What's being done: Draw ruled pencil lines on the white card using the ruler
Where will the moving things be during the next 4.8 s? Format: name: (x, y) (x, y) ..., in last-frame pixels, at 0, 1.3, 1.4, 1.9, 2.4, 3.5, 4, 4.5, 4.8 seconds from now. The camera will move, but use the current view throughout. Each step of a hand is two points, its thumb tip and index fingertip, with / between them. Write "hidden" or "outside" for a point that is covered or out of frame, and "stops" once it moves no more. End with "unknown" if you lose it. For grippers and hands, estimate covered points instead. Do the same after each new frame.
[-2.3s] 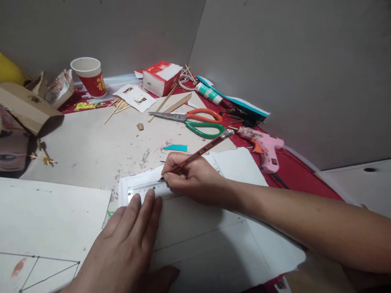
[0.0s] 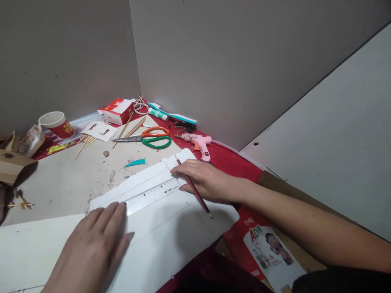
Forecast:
red and black pencil: (194, 188) (206, 198) (218, 203) (225, 185) (214, 196) (196, 200) (187, 195) (206, 184) (204, 181)
clear plastic ruler: (153, 195) (158, 212) (144, 209) (137, 177) (142, 175) (166, 170) (166, 189) (167, 183) (167, 181)
left hand: (129, 234)/(126, 209) (149, 177)/(145, 179) (145, 172)/(144, 174) (146, 168)/(146, 172) (150, 166)/(150, 169) (157, 164)/(149, 171) (165, 232)/(164, 200) (170, 231)/(166, 187) (167, 240)/(162, 193)
right hand: (179, 187)/(172, 177) (158, 217)/(164, 207) (169, 199)/(174, 199) (191, 171)/(188, 172) (189, 182)/(183, 182) (171, 199)/(168, 171) (180, 179)/(162, 179) (192, 174)/(183, 174) (191, 171)/(181, 171)

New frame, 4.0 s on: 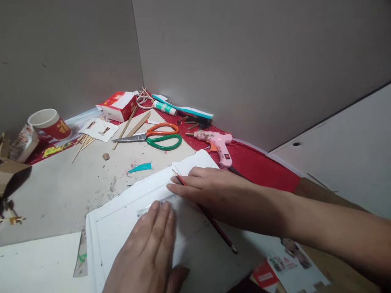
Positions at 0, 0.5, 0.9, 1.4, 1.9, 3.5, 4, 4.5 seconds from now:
red and black pencil: (206, 213) (232, 200) (228, 195) (232, 190) (232, 191) (232, 186) stops
clear plastic ruler: (177, 203) (179, 195) (178, 193) (182, 188) (182, 187) (186, 184) stops
left hand: (178, 262)/(176, 220) (184, 258)/(179, 203) (180, 269)/(172, 209) (181, 271)/(169, 212) (186, 269)/(171, 213) unknown
right hand: (196, 191)/(172, 190) (211, 185)/(198, 184) (209, 180)/(196, 179) (216, 175)/(200, 176) (216, 175)/(203, 179) (220, 171)/(202, 169) stops

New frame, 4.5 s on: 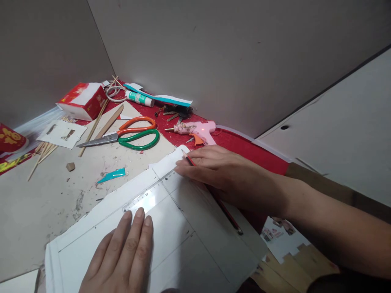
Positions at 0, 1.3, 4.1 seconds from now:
red and black pencil: (212, 192) (216, 232) (211, 225)
clear plastic ruler: (161, 191) (172, 180) (176, 178)
left hand: (163, 287)/(151, 222) (158, 275)/(162, 222) (156, 254)/(167, 216)
right hand: (196, 174)/(176, 173) (192, 208)/(173, 201) (194, 203)/(176, 194)

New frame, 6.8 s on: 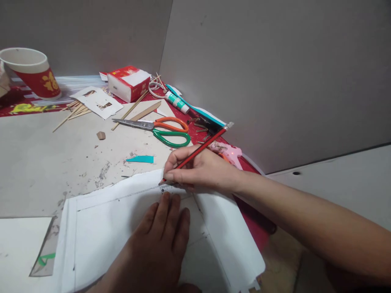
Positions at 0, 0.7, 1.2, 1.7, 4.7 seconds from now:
red and black pencil: (195, 154) (180, 150) (183, 151) (184, 152) hidden
white card with pencil lines: (165, 234) (165, 234) (165, 234) (165, 234) (150, 217)
left hand: (193, 279)/(188, 212) (196, 282)/(186, 215) (199, 283)/(186, 216) (197, 281)/(186, 214) (13, 279)/(39, 248)
right hand: (161, 180)/(167, 177) (153, 180)/(165, 182) (155, 180)/(167, 180) (155, 183)/(167, 182) unknown

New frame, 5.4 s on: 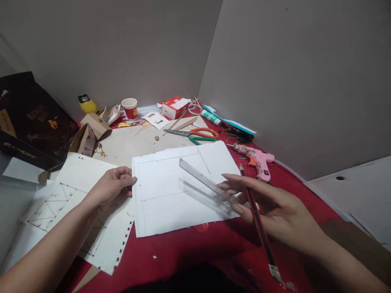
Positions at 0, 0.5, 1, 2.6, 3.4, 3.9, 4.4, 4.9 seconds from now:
red and black pencil: (258, 224) (224, 209) (233, 178) (199, 202) (205, 203) (205, 202) stops
clear plastic ruler: (211, 185) (188, 196) (173, 166) (177, 196) (178, 196) stops
white card with pencil lines: (186, 186) (194, 179) stops
left hand: (141, 179)/(134, 180) (142, 173)/(139, 166) (156, 181)/(156, 185) (163, 231)/(165, 205) (163, 227)/(166, 207) (165, 229)/(166, 206) (164, 228)/(166, 204) (164, 230)/(170, 203)
right hand: (232, 203)/(224, 178) (216, 202)/(197, 189) (215, 170)/(208, 154) (190, 195)/(181, 192) (198, 200)/(188, 193) (199, 200)/(187, 193) (198, 195)/(188, 191) (200, 193)/(188, 190)

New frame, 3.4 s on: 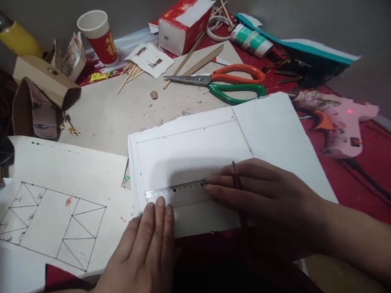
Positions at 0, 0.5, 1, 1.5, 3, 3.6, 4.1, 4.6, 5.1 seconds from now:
red and black pencil: (241, 210) (241, 207) (241, 207) (246, 207) (235, 153) (229, 155) (227, 159) (229, 159) (224, 156)
clear plastic ruler: (191, 193) (190, 192) (191, 192) (195, 191) (195, 188) stops
left hand: (170, 239)/(172, 210) (174, 241)/(172, 209) (171, 240)/(172, 206) (172, 239)/(178, 204) (173, 236)/(182, 203) stops
right hand: (225, 200)/(207, 192) (226, 199)/(207, 192) (225, 195)/(209, 190) (232, 194)/(208, 189) (192, 180)/(198, 186) (190, 181)/(199, 187) (189, 183)/(196, 187) (190, 182)/(194, 186) (189, 179)/(197, 184)

